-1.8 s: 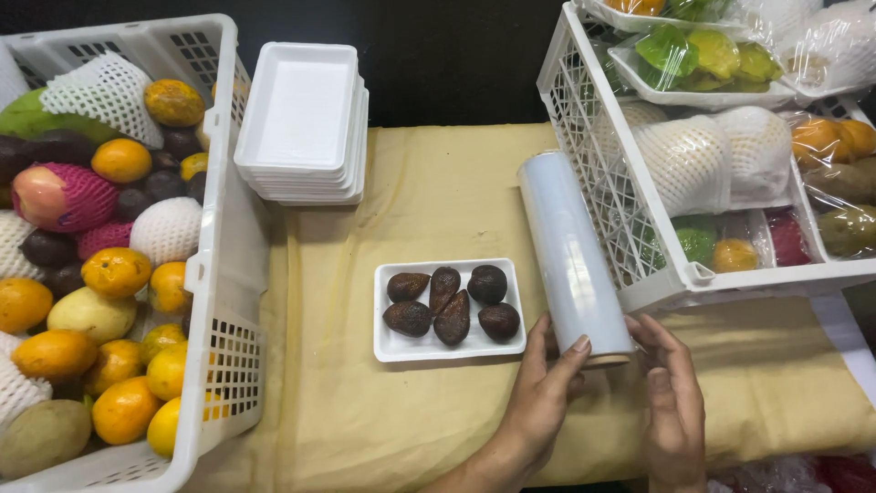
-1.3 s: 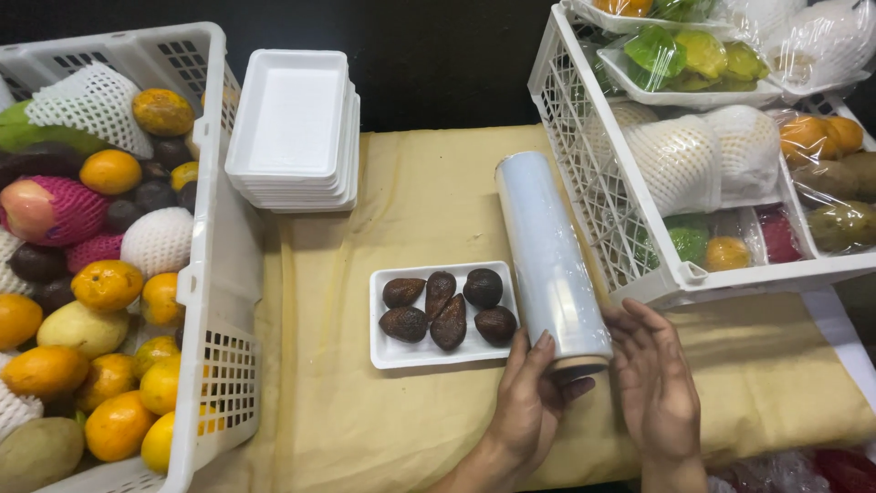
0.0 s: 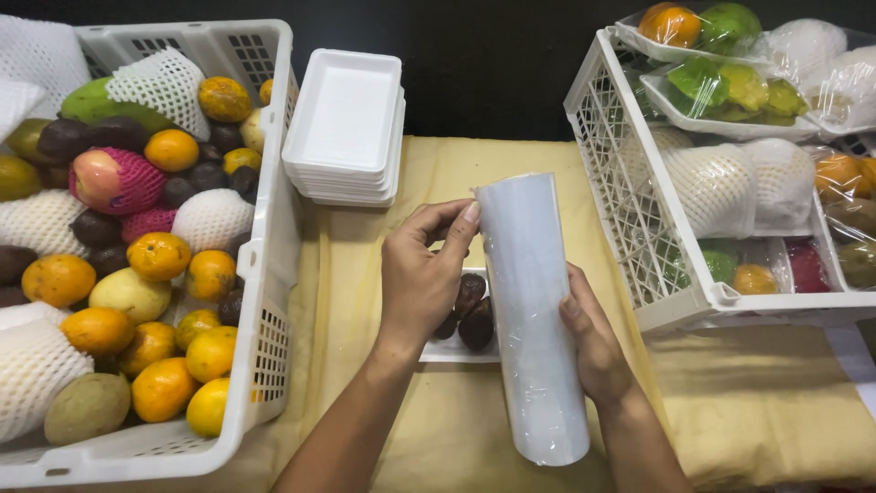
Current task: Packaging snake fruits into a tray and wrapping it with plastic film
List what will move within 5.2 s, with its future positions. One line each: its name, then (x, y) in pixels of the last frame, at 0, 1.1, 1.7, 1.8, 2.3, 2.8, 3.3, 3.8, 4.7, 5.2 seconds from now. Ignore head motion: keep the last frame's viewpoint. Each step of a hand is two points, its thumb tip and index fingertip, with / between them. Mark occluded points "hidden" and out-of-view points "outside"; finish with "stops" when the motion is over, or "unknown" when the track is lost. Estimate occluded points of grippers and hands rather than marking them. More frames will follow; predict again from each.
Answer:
roll of clear plastic film: (532, 318) (528, 333) (536, 333) (537, 332) (546, 333) (554, 351) (578, 357) (580, 363) (579, 336) (581, 324)
left hand: (475, 210)/(472, 203) (436, 229)/(442, 240) (464, 245)/(462, 244) (463, 249)/(469, 241) (461, 241)/(466, 240) (452, 239)/(452, 225) (475, 285)/(494, 274) (502, 279)/(505, 289) (461, 252)/(465, 266) (457, 227)/(465, 234)
right hand: (569, 294)/(536, 254) (543, 326)/(542, 270) (546, 329)/(549, 271) (545, 327)/(549, 271) (542, 329)/(556, 283) (561, 353)/(547, 285) (607, 346)/(566, 293) (606, 357)/(565, 296) (586, 335)/(570, 286) (586, 308)/(574, 262)

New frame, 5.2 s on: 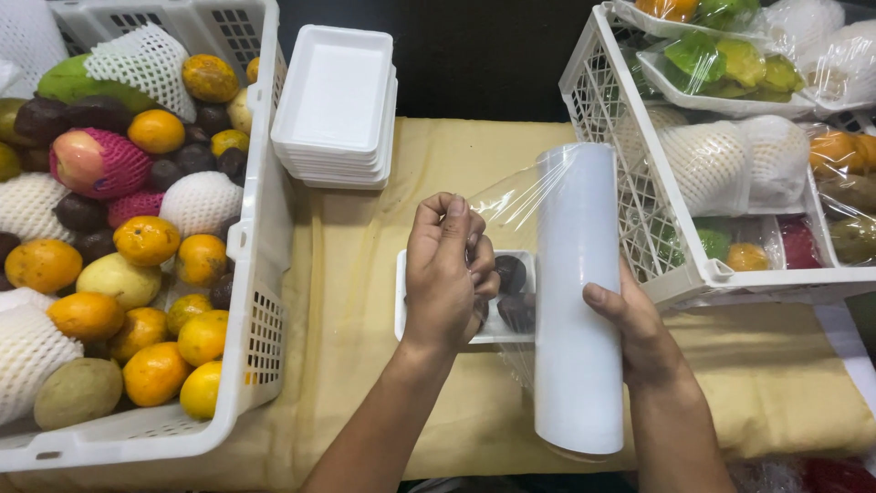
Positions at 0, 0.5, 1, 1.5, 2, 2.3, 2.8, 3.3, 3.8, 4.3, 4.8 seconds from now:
roll of clear plastic film: (578, 299) (585, 283) (584, 288) (591, 298) (592, 297) (593, 304) (590, 311) (589, 300) (590, 304) stops
left hand: (453, 201)/(460, 209) (449, 189)/(453, 199) (396, 163)/(400, 176) (378, 158)/(386, 170) (330, 149)/(335, 163) (308, 147)/(296, 142) (250, 144)/(231, 146) (178, 140)/(161, 149) (264, 187)/(258, 172) (318, 230)/(323, 222) (367, 229)/(375, 206)
right hand: (583, 282)/(570, 238) (583, 272)/(580, 217) (577, 285)/(568, 250) (594, 278)/(576, 264) (601, 293)/(581, 259) (599, 299)/(574, 273) (598, 292)/(577, 267) (596, 279)/(580, 259) (595, 280)/(588, 256) stops

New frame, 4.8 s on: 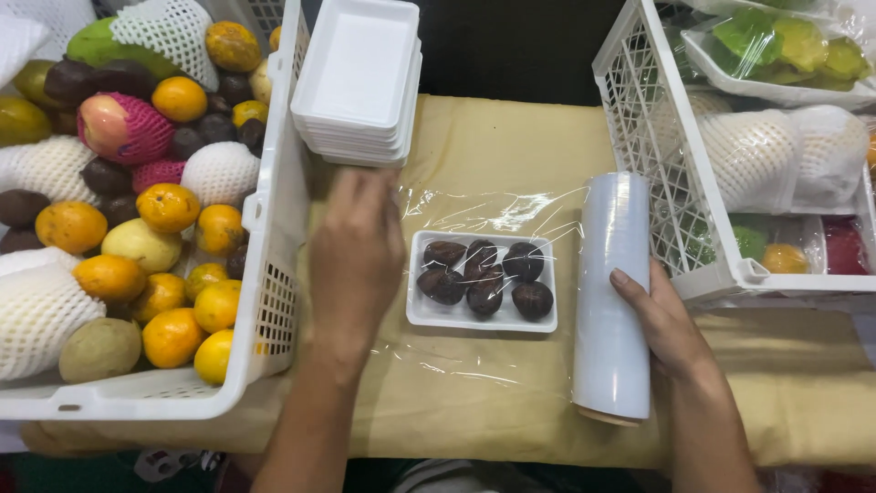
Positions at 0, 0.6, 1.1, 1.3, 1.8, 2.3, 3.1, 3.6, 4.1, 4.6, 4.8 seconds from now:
roll of clear plastic film: (613, 296) (606, 296) (587, 309) (593, 308) (626, 294) (620, 299) (573, 280) (535, 275) (503, 264) stops
white foam tray of snake fruits: (482, 281) (481, 278) (478, 280) (480, 275) (488, 256) (483, 274) (446, 255) (478, 234) (506, 232) (529, 245) (537, 248)
left hand: (382, 202)/(392, 179) (404, 246)/(410, 275) (417, 249)/(420, 267) (422, 247)/(418, 257) (421, 236)/(403, 238) (431, 269)/(453, 246) (385, 253)/(405, 236) (408, 224)/(436, 215) (438, 226)/(464, 215) (469, 239)/(497, 228) (471, 232)/(501, 225)
right hand: (611, 267)/(616, 247) (615, 274)/(605, 262) (601, 286)/(584, 269) (611, 290)/(591, 266) (665, 281)/(623, 251) (657, 282)/(609, 261) (595, 246)/(575, 236) (557, 233)/(564, 201) (651, 203)/(543, 218) (638, 200)/(540, 210) (643, 206)/(550, 217)

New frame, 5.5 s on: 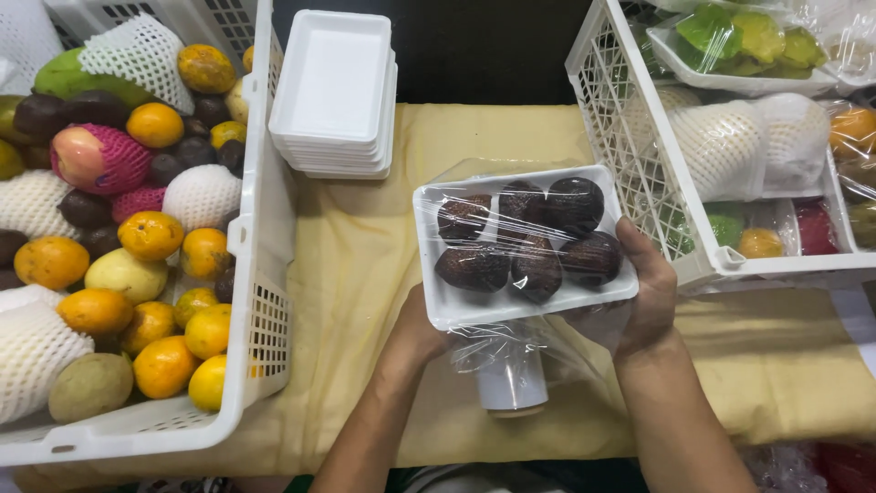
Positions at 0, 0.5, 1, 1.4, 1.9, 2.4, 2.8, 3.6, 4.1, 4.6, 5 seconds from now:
roll of clear plastic film: (493, 296) (446, 290) (381, 290) (379, 284) (383, 285) (390, 291) (391, 286) (382, 287) (386, 293) (391, 281) (386, 304)
white foam tray of snake fruits: (524, 245) (576, 246) (560, 267) (540, 277) (521, 278) stops
left hand: (495, 276)/(484, 256) (430, 279)/(461, 264) (382, 276)/(415, 266) (385, 266)/(393, 249) (389, 258)/(394, 237) (396, 227)/(399, 210) (407, 220)/(401, 188) (381, 225)/(389, 177) (383, 233)/(396, 183) (383, 223)/(388, 182) (381, 280)/(365, 197)
right hand: (628, 217)/(556, 217) (694, 212)/(629, 185) (647, 249)/(594, 246) (611, 265)/(575, 261) (587, 275)/(595, 248) (433, 206)/(428, 185) (431, 198)/(428, 200) (431, 192)/(430, 200) (430, 191)/(424, 197) (428, 227)/(427, 227) (433, 232)/(435, 233)

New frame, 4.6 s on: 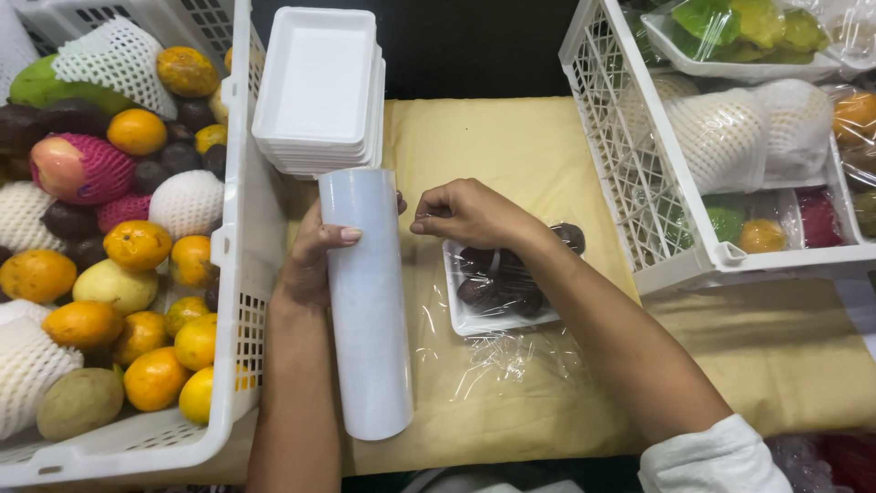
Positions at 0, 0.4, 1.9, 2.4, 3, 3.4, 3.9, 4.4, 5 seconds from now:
roll of clear plastic film: (367, 303) (360, 320) hidden outside (621, 241) (615, 257) (607, 258) (606, 259) (623, 262)
left hand: (367, 230)/(373, 186) (366, 292)/(348, 203) unknown
right hand: (419, 228)/(419, 227) (425, 233)/(428, 233) (424, 300)/(402, 257) (408, 382)/(379, 315) (659, 342)/(613, 289) (643, 329)/(614, 295) (642, 327)/(607, 292) (637, 325)/(602, 298) (644, 361)/(614, 312)

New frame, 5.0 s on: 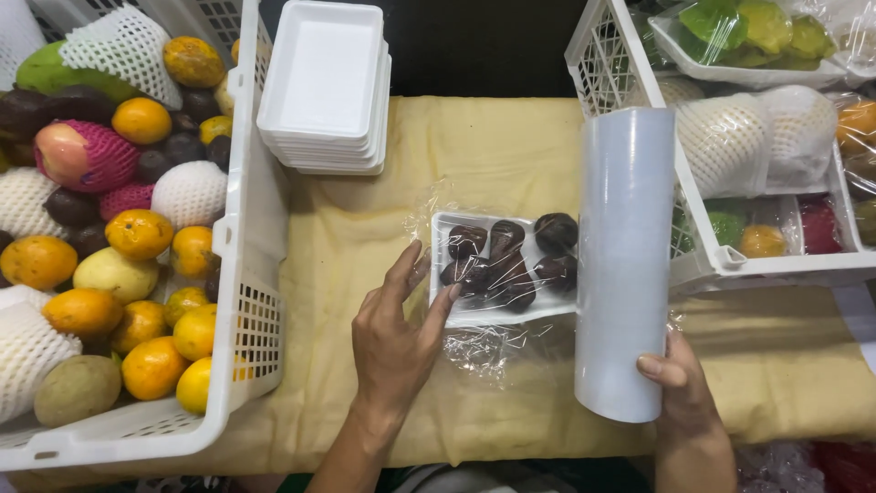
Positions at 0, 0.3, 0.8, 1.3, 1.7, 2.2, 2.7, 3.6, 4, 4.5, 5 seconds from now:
roll of clear plastic film: (624, 264) (645, 249) (580, 211) (603, 246) (586, 234) (606, 229) stops
white foam tray of snake fruits: (505, 268) (500, 264) (440, 257) (423, 253) (437, 273) (464, 309) (491, 221) (447, 224) (446, 227) (438, 222) (437, 222)
left hand: (455, 291)/(417, 247) (439, 286)/(396, 227) (381, 280)/(387, 248) (358, 276)/(365, 248) (356, 289)/(365, 261) (389, 287)/(414, 271) (404, 329)/(422, 312) (423, 281)/(433, 240) (421, 287)/(430, 245) (417, 288)/(421, 244) (421, 285)/(425, 238)
right hand: (643, 363)/(614, 315) (660, 369)/(637, 307) (595, 298)/(560, 249) (620, 301)/(599, 280) (567, 277)/(627, 241) (567, 311)/(528, 288) (552, 288)/(544, 251) (542, 245)/(563, 215) (541, 243)/(558, 227) (509, 276)/(520, 253) (535, 273)/(551, 248)

